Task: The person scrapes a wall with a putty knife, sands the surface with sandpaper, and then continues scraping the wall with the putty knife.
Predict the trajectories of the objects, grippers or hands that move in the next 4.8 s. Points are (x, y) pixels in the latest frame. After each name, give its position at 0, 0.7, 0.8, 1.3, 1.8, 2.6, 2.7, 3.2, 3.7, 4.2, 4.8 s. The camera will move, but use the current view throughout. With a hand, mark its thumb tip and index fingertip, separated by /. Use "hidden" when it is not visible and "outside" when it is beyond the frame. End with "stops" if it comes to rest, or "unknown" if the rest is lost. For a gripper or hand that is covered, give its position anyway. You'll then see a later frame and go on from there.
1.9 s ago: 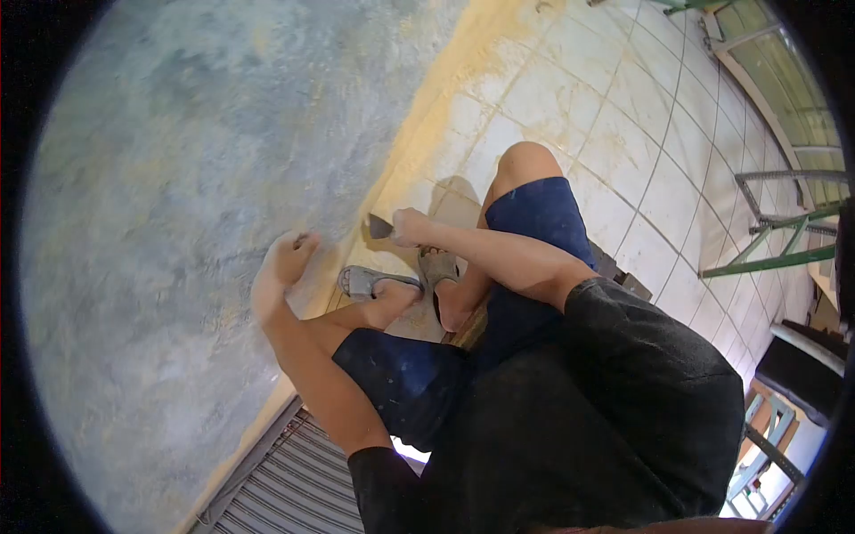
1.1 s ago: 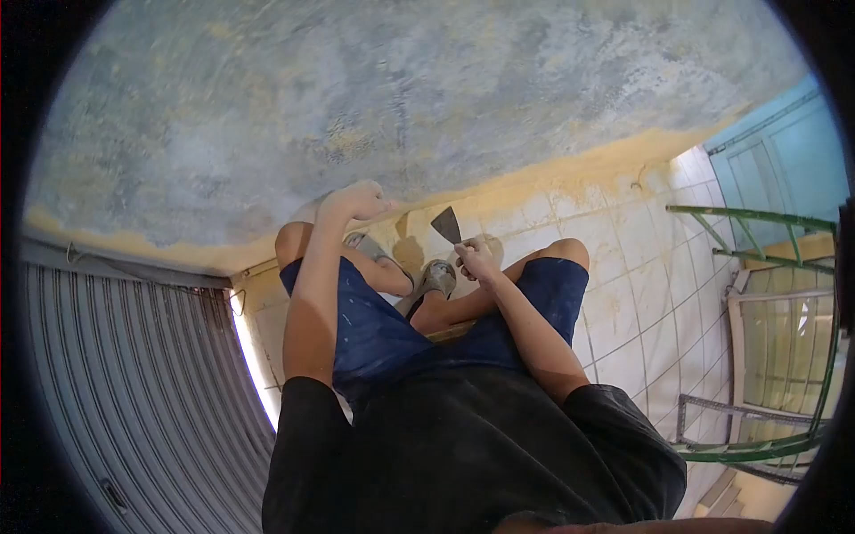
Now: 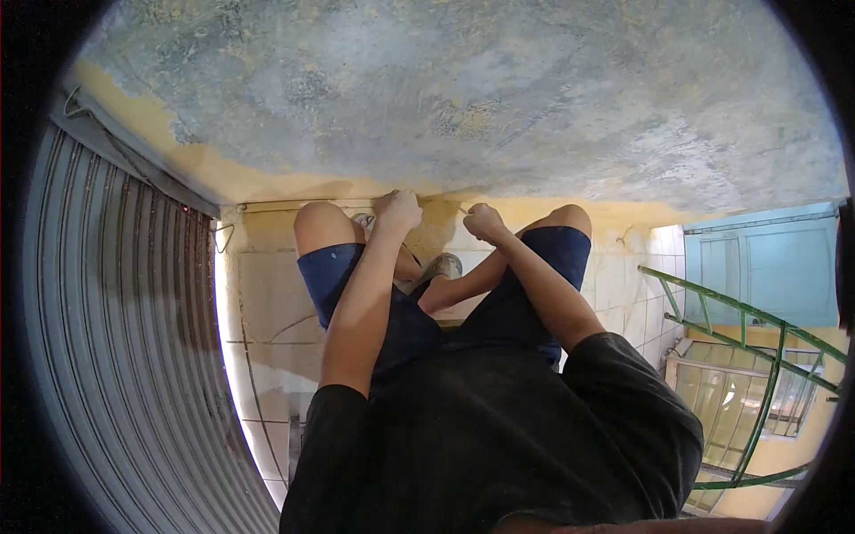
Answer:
left hand: (419, 211)/(405, 206) (459, 217)/(464, 237) (469, 213)/(476, 229) (462, 209)/(470, 212) (460, 208)/(465, 212) (446, 217)/(458, 220) (452, 215)/(463, 220) (469, 206)/(473, 210) (463, 213)/(467, 214) (466, 210)/(466, 209) (465, 218)/(466, 218)
right hand: (468, 216)/(472, 217) (466, 218)/(462, 227) (467, 213)/(459, 222) (466, 208)/(461, 217) (460, 208)/(452, 214) (458, 217)/(457, 222) (457, 220)/(457, 222) (463, 211)/(468, 214) (460, 211)/(461, 212) (462, 206)/(462, 206) (460, 214)/(460, 216)

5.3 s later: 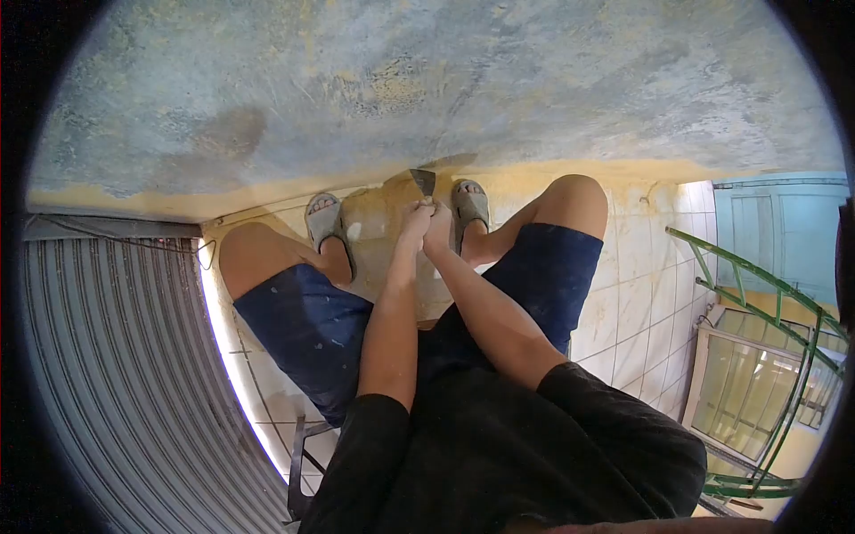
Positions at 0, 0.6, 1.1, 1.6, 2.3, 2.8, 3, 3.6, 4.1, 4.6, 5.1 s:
metal putty knife: (426, 190) (421, 187) (419, 186) (419, 186) (416, 185) (412, 185) (412, 184) (409, 186) stops
left hand: (436, 208)/(435, 205) (429, 204)/(429, 204) (425, 201)/(426, 202) (425, 203)/(419, 200) (424, 203)/(425, 201) (419, 197)/(421, 197) (418, 202)/(420, 203) (417, 201)/(419, 204) (415, 198)/(416, 197) stops
right hand: (423, 207)/(424, 210) (421, 200)/(421, 204) (412, 200)/(414, 204) (418, 199)/(419, 196) (413, 200)/(417, 196) (411, 196)/(409, 197) (413, 199)/(413, 198) (407, 195)/(407, 198) stops

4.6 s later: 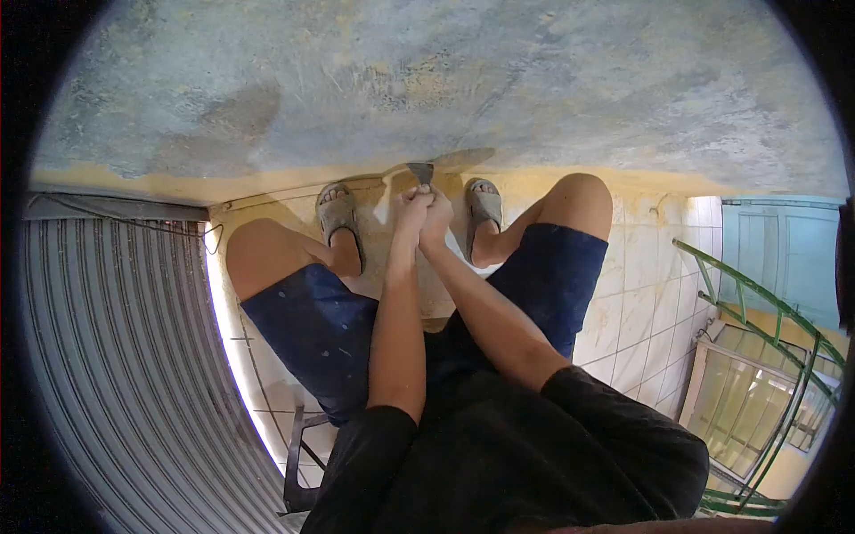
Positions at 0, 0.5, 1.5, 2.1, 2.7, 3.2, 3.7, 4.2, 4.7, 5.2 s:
metal putty knife: (423, 180) (421, 182) (412, 182) (408, 181) (399, 184) (396, 181) (389, 188) (425, 207) (402, 207) (379, 186)
left hand: (429, 192)/(430, 192) (426, 197)/(428, 198) (421, 196)/(421, 196) (415, 196)/(418, 198) (410, 199)/(411, 201) (401, 199)/(403, 198) (396, 201)/(399, 204) (414, 210)/(424, 212) (360, 195)/(362, 198) (238, 173)/(232, 182)
right hand: (422, 191)/(424, 194) (424, 192)/(418, 196) (410, 194)/(409, 197) (404, 192)/(404, 195) (397, 197)/(395, 196) (388, 195)/(384, 194) (390, 201)/(389, 206) (420, 215)/(425, 223) (404, 217)/(398, 227) (387, 200)/(394, 204)

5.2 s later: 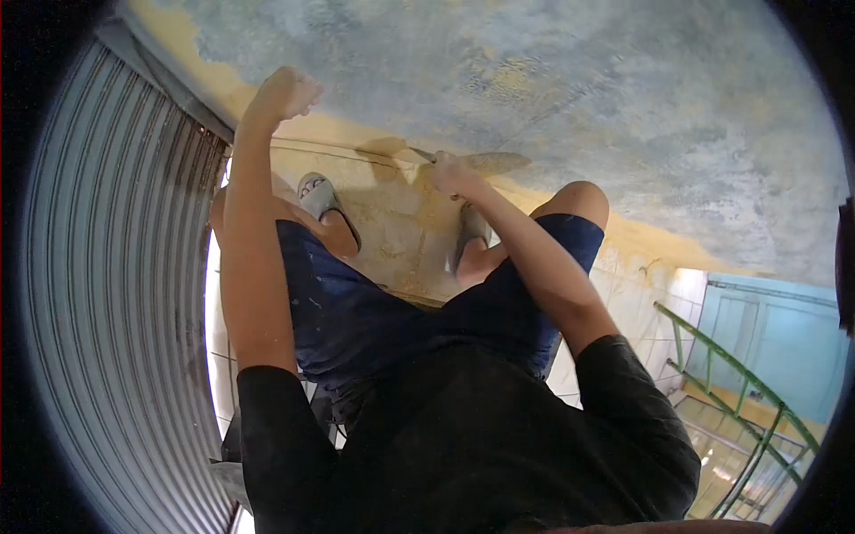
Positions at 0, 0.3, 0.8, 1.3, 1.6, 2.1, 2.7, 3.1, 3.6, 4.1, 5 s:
metal putty knife: (429, 156) (442, 177) (431, 161) (427, 163) (423, 164) (413, 160) (414, 160) (409, 161) (414, 161) (407, 161) (410, 156)
left hand: (324, 87)/(310, 97) (298, 97)/(282, 105) (265, 101)/(252, 112) (266, 89)/(257, 101) (267, 92)/(257, 101) (261, 95)/(252, 104) stops
right hand: (433, 169)/(435, 177) (440, 188)/(440, 188) (423, 178)/(427, 175) (422, 178)/(425, 174) (419, 175)/(424, 168) (413, 174)/(417, 171) stops

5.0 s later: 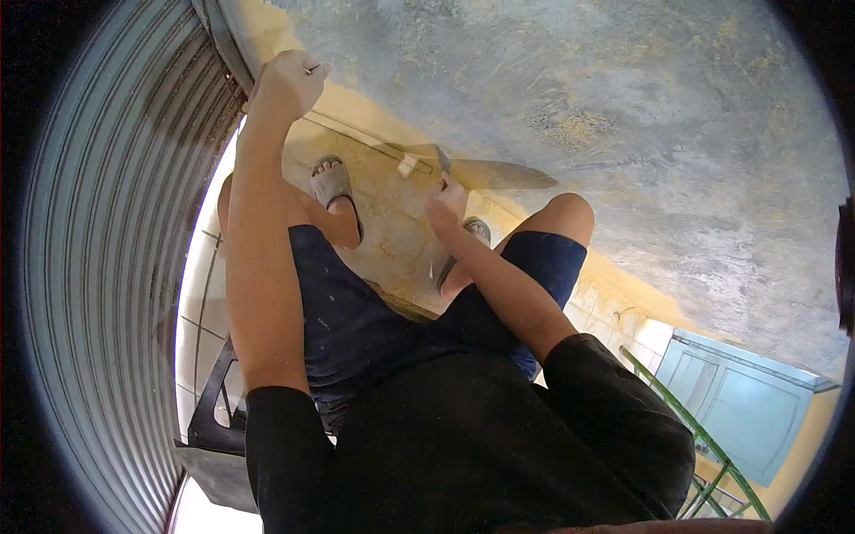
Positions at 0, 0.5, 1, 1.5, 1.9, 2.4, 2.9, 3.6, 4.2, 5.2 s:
metal putty knife: (445, 166) (438, 165) (443, 164) (438, 162) (435, 164) (440, 163) (434, 162) (424, 185) (449, 199) (462, 201)
left hand: (325, 67)/(311, 72) (325, 65)/(309, 70) (327, 65)/(312, 67) (321, 62)/(309, 67) (326, 64)/(314, 68) (308, 65)/(297, 71) (301, 66)/(289, 70) (335, 93)/(320, 94) (452, 181)/(451, 194) (474, 219)/(470, 227)
right hand: (438, 184)/(442, 179) (440, 176)/(442, 170) (441, 176)/(442, 169) (441, 175)/(444, 166) (436, 171)/(437, 166) (439, 173)/(443, 168) (436, 171)/(438, 174) (427, 197)/(430, 208) (444, 212)/(442, 216) (480, 202)/(482, 188)

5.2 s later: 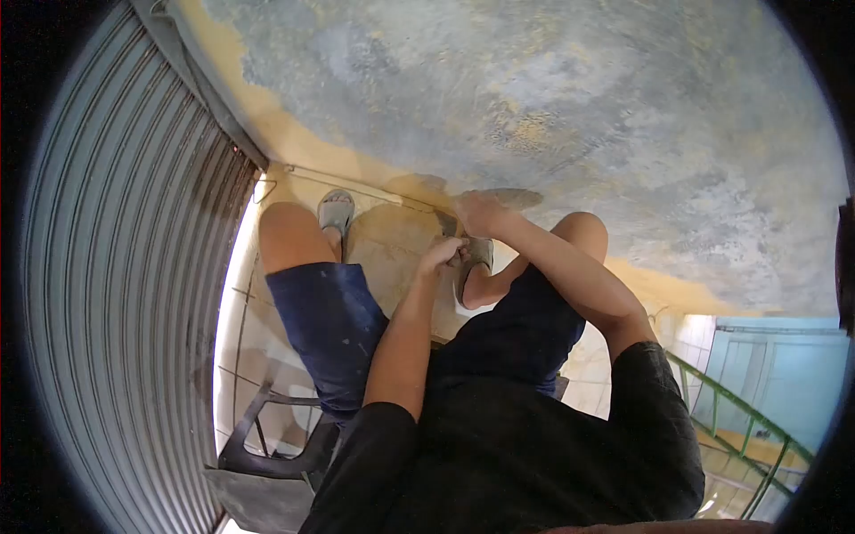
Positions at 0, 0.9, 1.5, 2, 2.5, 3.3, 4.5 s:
metal putty knife: (450, 228) (423, 209) (426, 196) stops
left hand: (467, 243)/(465, 252) (426, 223)/(430, 233) (426, 208)/(425, 217) (420, 203)/(419, 211) (427, 206)/(427, 214) (418, 200)/(419, 209) (422, 206)/(421, 213)
right hand: (464, 225)/(465, 212) (432, 220)/(426, 196) (436, 216)/(435, 210) (427, 209)/(424, 189) (430, 209)/(428, 186) (422, 202)/(421, 187) (428, 216)/(434, 212)

